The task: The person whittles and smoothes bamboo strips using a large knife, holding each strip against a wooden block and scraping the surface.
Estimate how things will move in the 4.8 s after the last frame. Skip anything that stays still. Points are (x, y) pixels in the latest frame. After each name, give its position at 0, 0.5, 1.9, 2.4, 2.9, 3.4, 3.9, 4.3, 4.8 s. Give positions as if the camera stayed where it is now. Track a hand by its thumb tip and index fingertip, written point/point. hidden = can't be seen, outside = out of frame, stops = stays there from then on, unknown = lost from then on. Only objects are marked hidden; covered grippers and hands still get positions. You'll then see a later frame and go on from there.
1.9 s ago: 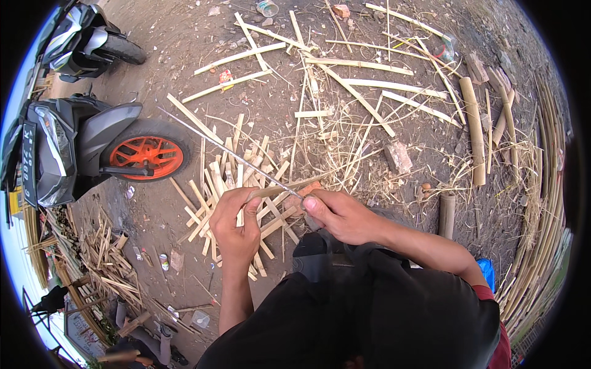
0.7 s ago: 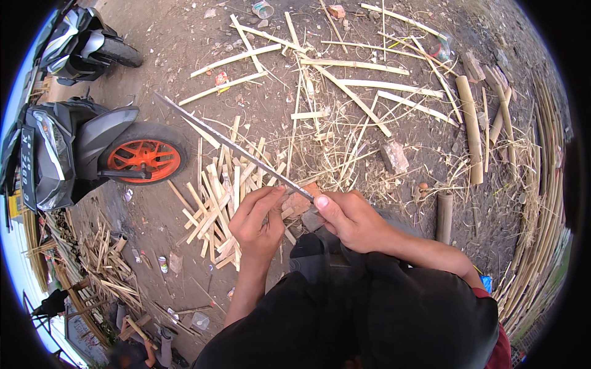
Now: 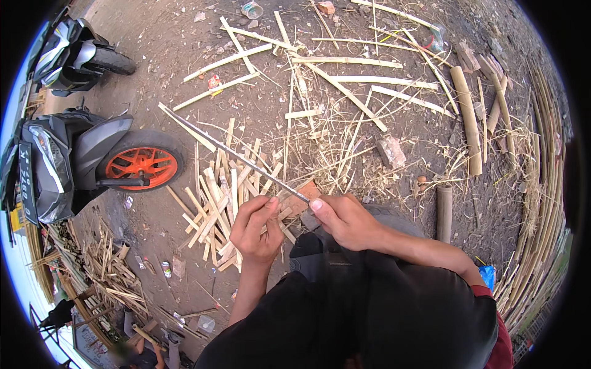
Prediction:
large knife: (260, 171) (265, 186) (260, 164) (294, 171) (266, 166) (285, 173) (297, 172) (310, 179) (329, 181)
flat bamboo strip: (285, 194) (281, 197) (290, 186) (288, 195) (285, 189) (276, 186) (269, 190) (267, 192) (267, 194)
left hand: (274, 203)/(274, 200) (270, 205)/(270, 204) (275, 199)/(269, 199) (275, 198)/(269, 196) (263, 200)/(256, 194) (246, 196)/(239, 191) (243, 201)/(239, 195) (239, 201)/(233, 196) (235, 205)/(232, 199)
right hand: (313, 203)/(323, 221) (315, 206)/(325, 218) (309, 194)/(315, 212) (325, 191)/(335, 214) (308, 194)/(317, 209) (315, 192)/(327, 205) (320, 189)/(330, 206) (330, 187)/(339, 199) (342, 186)/(357, 194)

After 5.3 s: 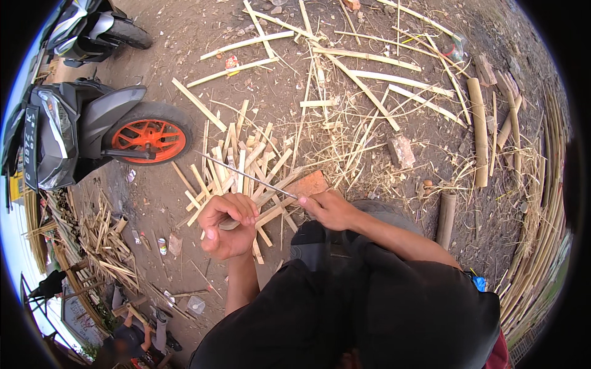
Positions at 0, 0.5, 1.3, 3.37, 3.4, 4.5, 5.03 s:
large knife: (262, 183) (270, 189) (256, 182) (277, 176) (280, 176) (287, 176) (279, 180)
flat bamboo strip: (265, 196) (266, 199) (260, 191) (252, 180) (254, 180) (248, 184) (244, 189)
left hand: (210, 227)/(237, 220) (208, 204)/(229, 222) (210, 184)/(227, 201) (203, 166)/(216, 181) (202, 166)/(216, 180) (195, 177)/(207, 188) (192, 182)/(208, 194)
right hand: (301, 199)/(314, 213) (306, 208)/(319, 227) (297, 201)/(309, 214) (310, 189)/(327, 201) (310, 190)/(326, 203) (311, 186)/(329, 200) (313, 190)/(331, 200)

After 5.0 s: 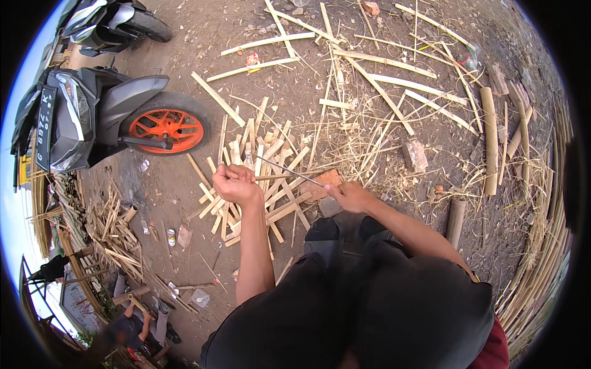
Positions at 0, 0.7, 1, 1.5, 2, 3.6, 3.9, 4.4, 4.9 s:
large knife: (299, 174) (337, 180) (340, 180) (342, 175) (357, 180) (307, 182) (303, 177) (281, 173) (270, 173)
flat bamboo strip: (268, 177) (277, 174) (280, 172) (274, 173) (287, 191) (288, 189) (286, 188) (277, 191) (280, 193)
left hand: (217, 166)/(232, 180) (223, 160)/(235, 175) (226, 157)/(237, 172) (211, 163)/(221, 174) (200, 178)/(214, 197) (242, 182)/(248, 201) (235, 184)/(240, 203) (239, 189)/(241, 206) (249, 195)/(249, 209)
right hand: (332, 186)/(347, 198) (352, 188)/(366, 196) (353, 187)/(366, 196) (356, 181)/(371, 188) (374, 183)/(387, 196) (336, 194)/(351, 211) (325, 191)/(338, 213) (315, 186)/(324, 203) (305, 189)/(318, 207)

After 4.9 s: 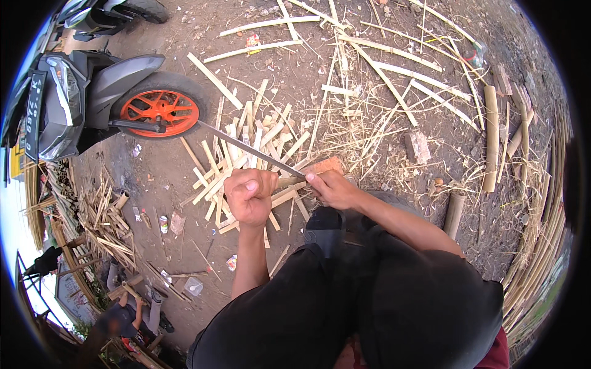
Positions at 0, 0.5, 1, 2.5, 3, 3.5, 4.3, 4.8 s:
large knife: (270, 160) (289, 164) (332, 173) (261, 131) (248, 147) (263, 153) (245, 149) (300, 157)
flat bamboo strip: (284, 182) (287, 184) (280, 182) (291, 162) (301, 163) (298, 168) (294, 169) (292, 166)
left hand: (250, 184)/(250, 199) (248, 181)/(246, 198) (228, 179)/(232, 195) (263, 167)/(255, 157) (264, 171)/(253, 165) (260, 177)/(251, 173) (261, 174)/(252, 172) (261, 171)/(250, 168)
right hand: (307, 177)/(319, 196) (325, 181)/(332, 193) (349, 179)/(362, 190) (315, 164)/(308, 189) (306, 180)/(313, 199) (312, 178)/(322, 195) (303, 182)/(312, 196) (327, 180)/(329, 193)

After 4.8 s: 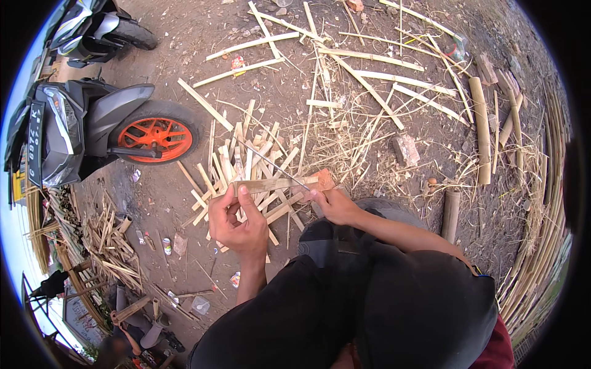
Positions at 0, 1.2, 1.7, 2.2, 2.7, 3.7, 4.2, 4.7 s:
large knife: (286, 174) (300, 173) (309, 183) (332, 184) (331, 194) (316, 181) (317, 177) (288, 182)
flat bamboo strip: (272, 184) (266, 189) (269, 191) (279, 194) (293, 185) (288, 190) (292, 200) (277, 195)
left hand: (244, 192)/(234, 190) (237, 191)/(229, 194) (224, 193)/(236, 199) (225, 201)/(242, 214) (267, 187)/(275, 203) (242, 182)/(256, 198) (238, 210)/(253, 224) (228, 207)/(245, 223)
right hand: (313, 193)/(318, 206) (321, 182)/(334, 205) (329, 187)/(347, 196) (355, 193)/(370, 202) (350, 191)/(363, 201) (348, 187)/(359, 200) (351, 188)/(363, 197) (329, 189)/(342, 200)

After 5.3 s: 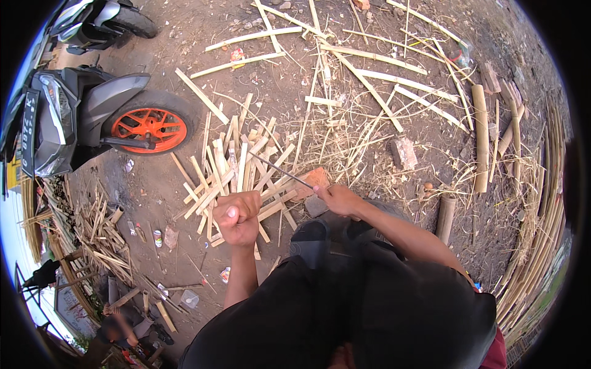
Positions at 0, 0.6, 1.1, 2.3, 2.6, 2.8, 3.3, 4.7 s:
large knife: (290, 175) (305, 182) (293, 177) (277, 178) (298, 162) (298, 126) (269, 141) (262, 178)
flat bamboo strip: (270, 193) (264, 206) (255, 200) (261, 200) (258, 199) (303, 191) (284, 158) (268, 194)
left hand: (232, 208)/(238, 223) (228, 218)/(237, 231) (223, 220)/(235, 231) (215, 218)/(235, 229) (223, 242)/(247, 235) (335, 275)/(318, 249) (217, 103)/(249, 95) (214, 211)/(241, 216)
right hand: (315, 187)/(328, 207) (314, 182)/(327, 194) (325, 186)/(338, 197) (305, 196)/(318, 209) (308, 184)/(316, 204) (301, 167)/(303, 181) (309, 204)/(310, 196) (303, 192)/(315, 209)

